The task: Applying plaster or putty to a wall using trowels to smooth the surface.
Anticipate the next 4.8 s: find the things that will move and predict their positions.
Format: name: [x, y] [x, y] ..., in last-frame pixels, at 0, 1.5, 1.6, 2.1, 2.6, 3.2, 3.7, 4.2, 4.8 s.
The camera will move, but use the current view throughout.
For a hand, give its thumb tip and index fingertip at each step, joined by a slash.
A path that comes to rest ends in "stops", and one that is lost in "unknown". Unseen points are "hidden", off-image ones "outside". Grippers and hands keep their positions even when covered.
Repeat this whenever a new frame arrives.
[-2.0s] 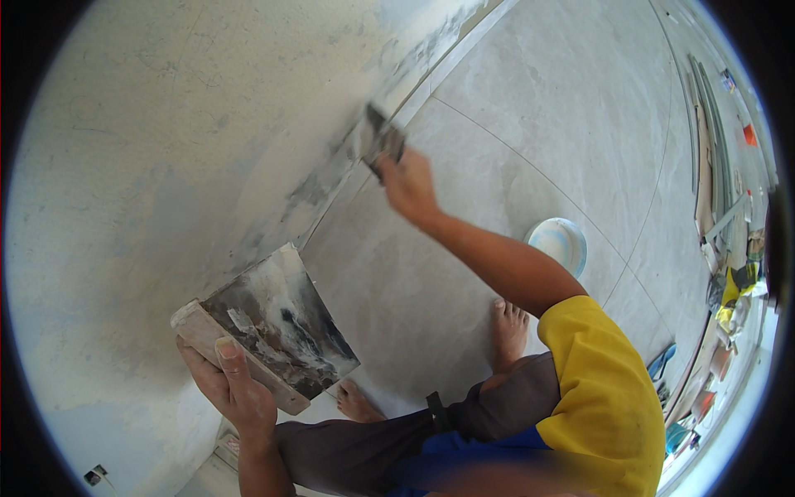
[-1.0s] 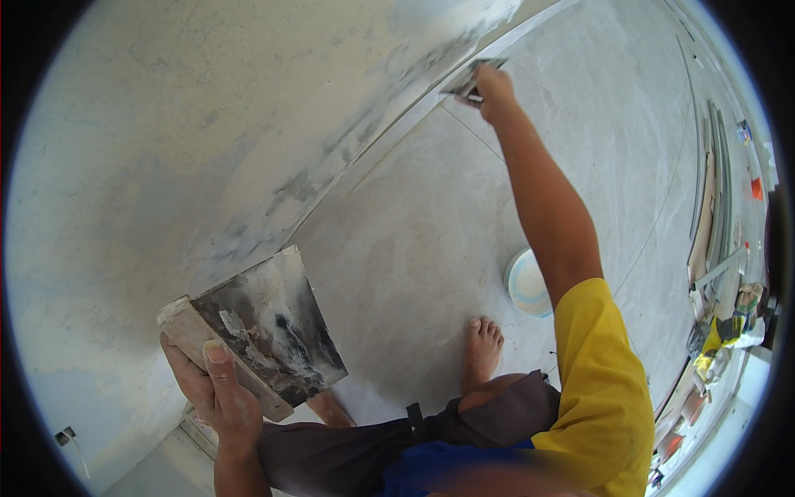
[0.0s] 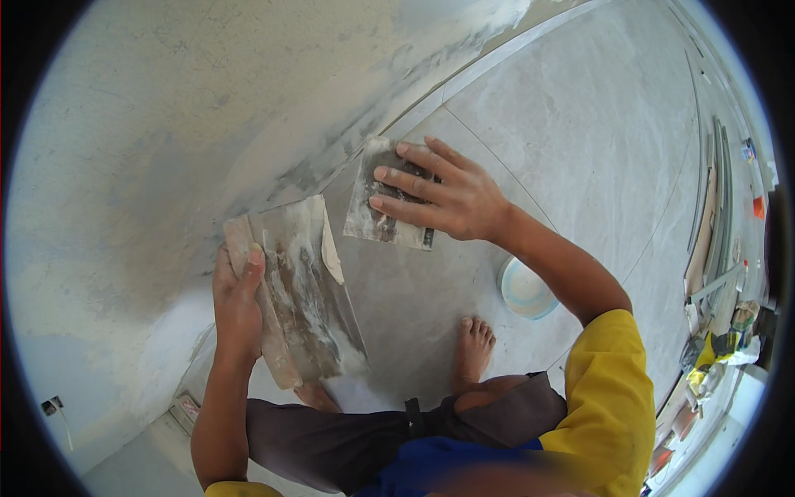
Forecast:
wide plastering trowel with wooden handle: [296, 291] [228, 301] [228, 302] [221, 301] [216, 305] [213, 323] [208, 332] [209, 329] [190, 346]
small flat metal scraper blade: [393, 195] [455, 95] [449, 90] [452, 102] [464, 26] [412, 95] [419, 111] [382, 129] [450, 33]
left hand: [255, 247]/[260, 234] [191, 316]/[174, 287] [192, 319]/[174, 291] [190, 325]/[169, 291] [188, 328]/[170, 295] [173, 350]/[153, 316] [179, 364]/[147, 318] [176, 360]/[152, 315] [161, 373]/[146, 330]
right hand: [408, 210]/[376, 202] [458, 81]/[451, 79] [450, 77]/[444, 75] [457, 91]/[450, 88] [480, 21]/[470, 20] [400, 113]/[420, 82] [424, 127]/[423, 119] [380, 150]/[390, 125] [466, 27]/[449, 26]

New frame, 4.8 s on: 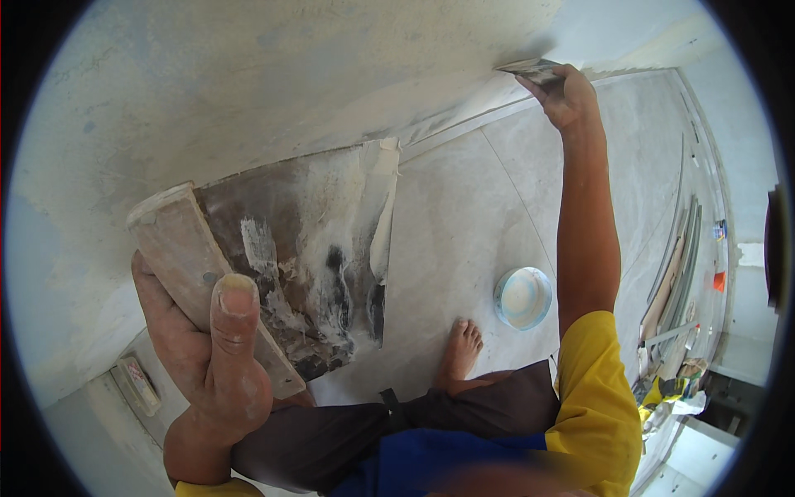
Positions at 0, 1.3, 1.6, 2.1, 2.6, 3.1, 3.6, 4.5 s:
wide plastering trowel with wooden handle: [281, 258] [256, 248] [275, 248] [325, 242] [339, 259] [295, 292] [322, 284] [336, 272]
small flat metal scraper blade: [534, 71] [441, 91] [521, 103] [434, 182] [540, 130] [463, 101] [477, 134] [517, 130]
left hand: [222, 291]/[187, 225] [197, 256]/[176, 202] [223, 259]/[196, 201] [249, 186]/[252, 161] [289, 202]/[293, 185] [242, 249]/[221, 215] [274, 228]/[267, 209] [261, 234]/[262, 211]
right hand: [551, 72]/[535, 65] [419, 110]/[433, 97] [514, 113]/[518, 108] [425, 215]/[441, 171] [540, 144]/[546, 125] [450, 125]/[477, 101] [485, 131]/[481, 125] [527, 120]/[521, 114]

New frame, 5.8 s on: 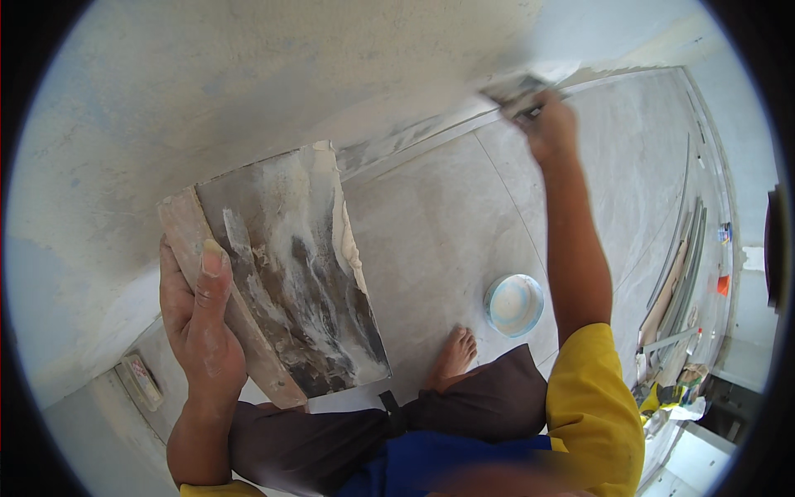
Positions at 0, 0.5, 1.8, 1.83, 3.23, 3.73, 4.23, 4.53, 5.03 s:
wide plastering trowel with wooden handle: [280, 273] [278, 273] [362, 278] [385, 270] [494, 299] [488, 300] [488, 296] [513, 287] [531, 266]
small flat metal scraper blade: [519, 94] [508, 72] [467, 248] [505, 282] [499, 310] [512, 327] [489, 331] [557, 311] [542, 352]
white and light blue bowl: [514, 304] [514, 304] [514, 304] [514, 304] [546, 325] [546, 323] [551, 321] [557, 316] [557, 316]
left hand: [203, 256]/[184, 226] [205, 248]/[198, 214] [326, 198]/[349, 203] [351, 195]/[367, 199] [515, 268]/[517, 288] [515, 268]/[518, 285] [514, 267]/[518, 284] [522, 252]/[523, 270] [546, 235]/[544, 252]
right hand: [537, 92]/[527, 88] [537, 62]/[516, 57] [484, 272]/[478, 248] [501, 276]/[498, 260] [501, 314]/[504, 303] [513, 335]/[510, 323] [489, 336]/[487, 327] [548, 325]/[554, 307] [549, 350]/[549, 345]

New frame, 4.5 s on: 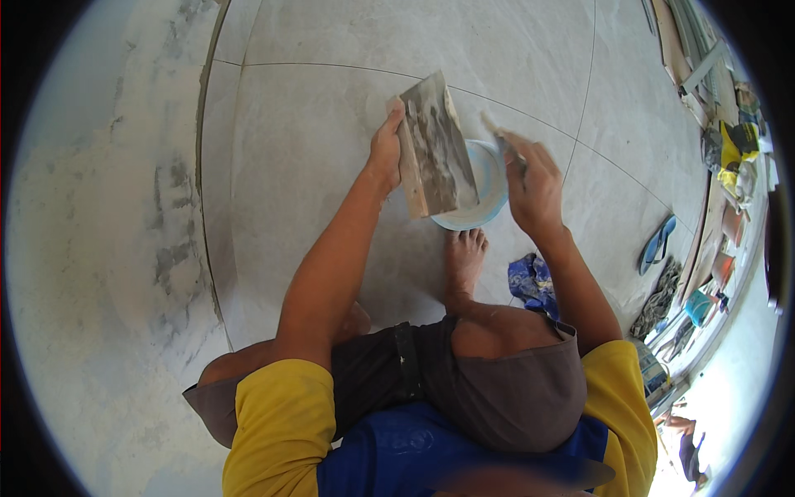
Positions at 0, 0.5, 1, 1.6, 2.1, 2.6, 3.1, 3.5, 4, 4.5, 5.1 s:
wide plastering trowel with wooden handle: [435, 147] [419, 117] [377, 170] [427, 170] [421, 167] [412, 180] [406, 184] [407, 189] [429, 138] [435, 69] [215, 204]
small flat metal scraper blade: [503, 142] [538, 192] [501, 163] [485, 162] [455, 207] [449, 183] [454, 169] [440, 184] [479, 142] [489, 67] outside
white and light blue bowl: [468, 185] [468, 185] [468, 185] [475, 186] [476, 186] [472, 189] [465, 187] [470, 187] [456, 196] stops
left hand: [403, 105]/[432, 115] [396, 68]/[423, 83] [379, 122]/[405, 128] [431, 118]/[455, 128] [425, 119]/[454, 123] [412, 128]/[428, 143] [411, 133]/[421, 147] [409, 134]/[421, 150] [405, 92]/[429, 104] [416, 91]/[408, 58] [202, 236]/[180, 199]
right hand: [505, 167]/[492, 141] [545, 185]/[543, 176] [505, 162]/[504, 157] [485, 172]/[484, 155] [457, 217]/[457, 213] [450, 188]/[450, 180] [459, 183]/[460, 177] [443, 191]/[440, 187] [493, 154]/[482, 129] [504, 49]/[483, 37] outside

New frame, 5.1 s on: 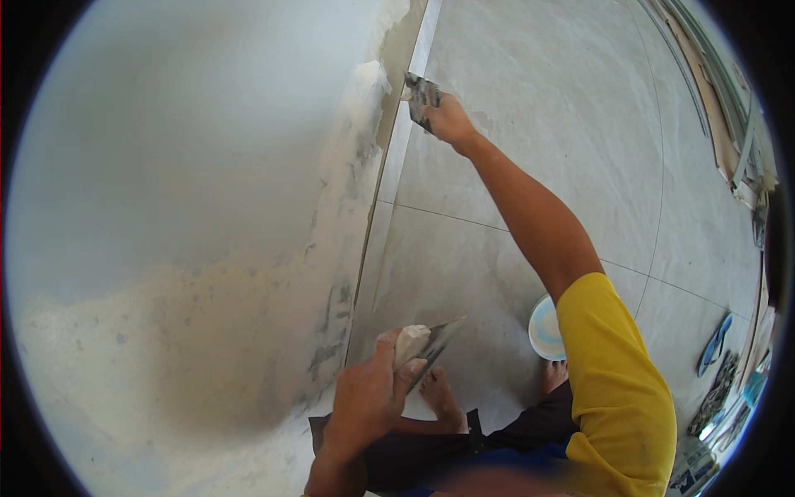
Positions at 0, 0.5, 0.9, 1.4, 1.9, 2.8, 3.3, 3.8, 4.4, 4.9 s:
wide plastering trowel with wooden handle: [425, 348] [431, 345] [456, 352] [468, 354] [469, 357] [478, 358] [484, 360] [485, 359] [491, 355] [493, 364]
small flat metal scraper blade: [422, 99] [401, 139] [393, 74] [401, 95] [405, 119] [380, 112] [404, 109] [417, 98] [430, 65] [400, 135]
left hand: [414, 366]/[394, 337] [427, 367]/[414, 335] [449, 375]/[441, 341] [458, 390]/[451, 346] [458, 381]/[454, 346] [465, 391]/[462, 351] [467, 390]/[465, 350] [466, 391]/[466, 350] [469, 387]/[471, 348] [478, 382]/[482, 353]
right hand: [423, 107]/[417, 103] [402, 143]/[398, 126] [395, 70]/[392, 73] [395, 87]/[393, 89] [400, 114]/[399, 116] [382, 105]/[382, 113] [397, 121]/[399, 112] [413, 92]/[409, 96] [423, 68]/[421, 72] [395, 151]/[396, 141]

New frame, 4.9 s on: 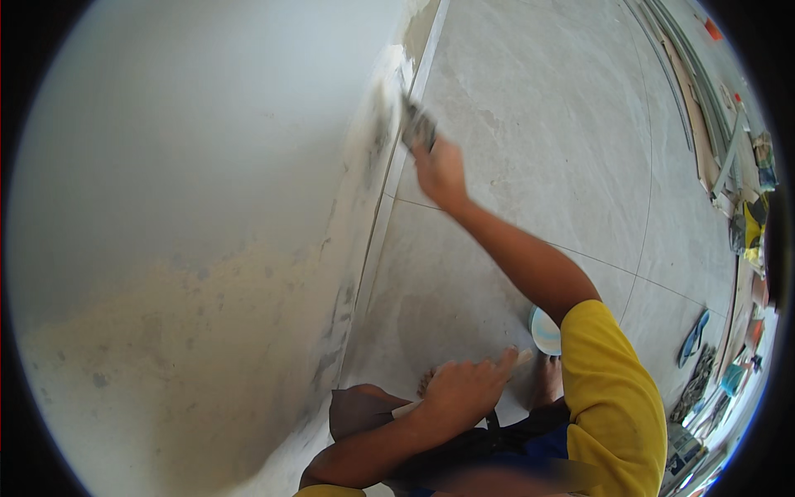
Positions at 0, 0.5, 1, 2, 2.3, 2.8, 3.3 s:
wide plastering trowel with wooden handle: [515, 360] [472, 415] [489, 416] [483, 430] [510, 458] hidden hidden
small flat metal scraper blade: [417, 127] [391, 180] [388, 58] [388, 129] [410, 279] hidden hidden
left hand: [502, 380]/[504, 351] [513, 421]/[531, 391] [537, 419]/[546, 399] [536, 435]/[545, 417] [555, 453]/[565, 433] unknown
right hand: [412, 143]/[411, 132] [393, 204]/[391, 177] [395, 49]/[390, 57] [396, 152]/[394, 122] [437, 297]/[409, 261] unknown

